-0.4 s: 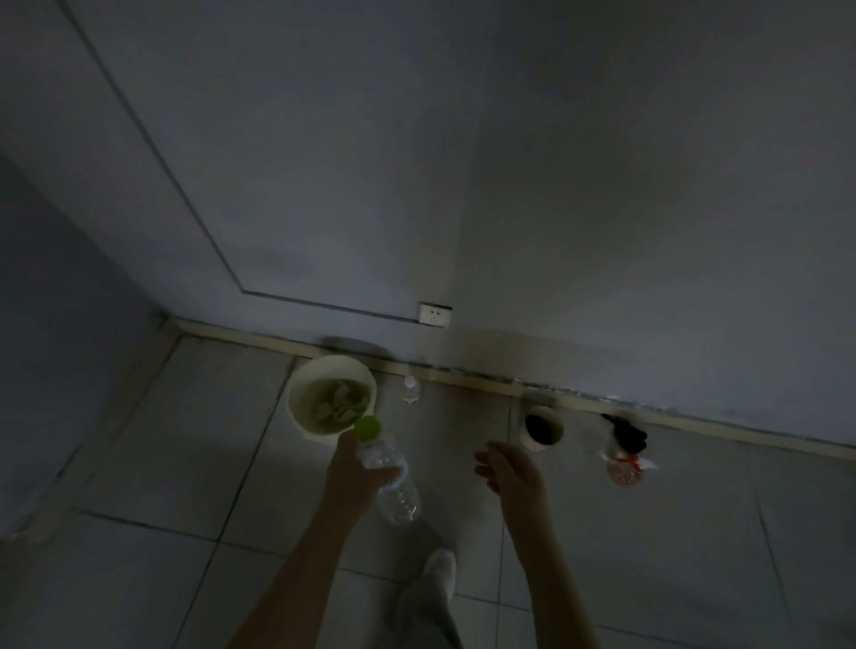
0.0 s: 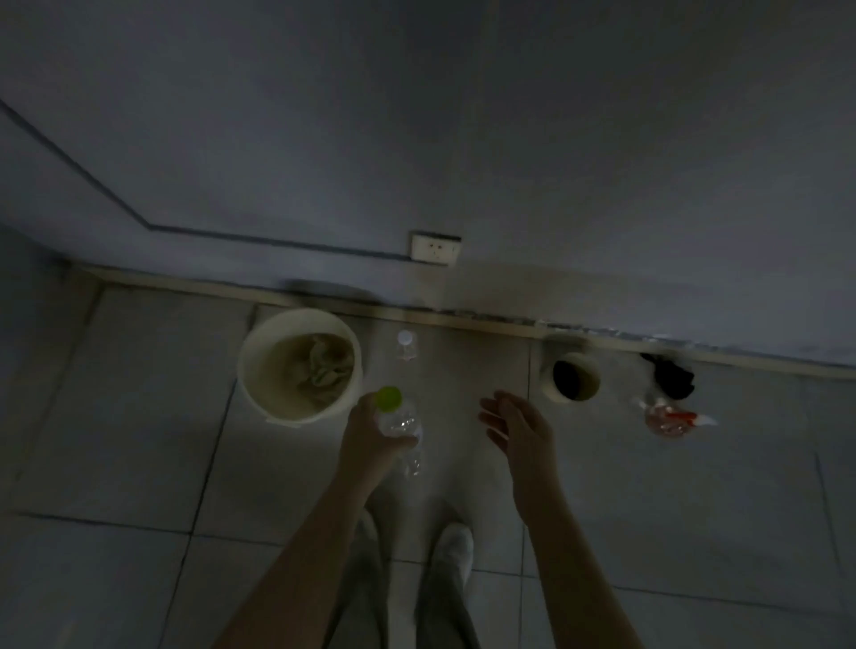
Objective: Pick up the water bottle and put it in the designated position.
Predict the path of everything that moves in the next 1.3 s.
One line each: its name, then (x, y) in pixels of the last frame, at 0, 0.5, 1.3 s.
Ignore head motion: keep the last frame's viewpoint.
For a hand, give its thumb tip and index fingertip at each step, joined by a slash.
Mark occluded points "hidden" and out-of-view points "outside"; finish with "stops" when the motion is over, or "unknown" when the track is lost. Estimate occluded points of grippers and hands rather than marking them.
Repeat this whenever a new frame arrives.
clear plastic bottle with green cap: (400, 428) (400, 396) (394, 374)
left hand: (421, 443)/(392, 406) (412, 406)/(391, 383) (405, 385)/(377, 360)
right hand: (501, 403)/(489, 394) (462, 398)/(453, 394) (449, 402)/(442, 399)

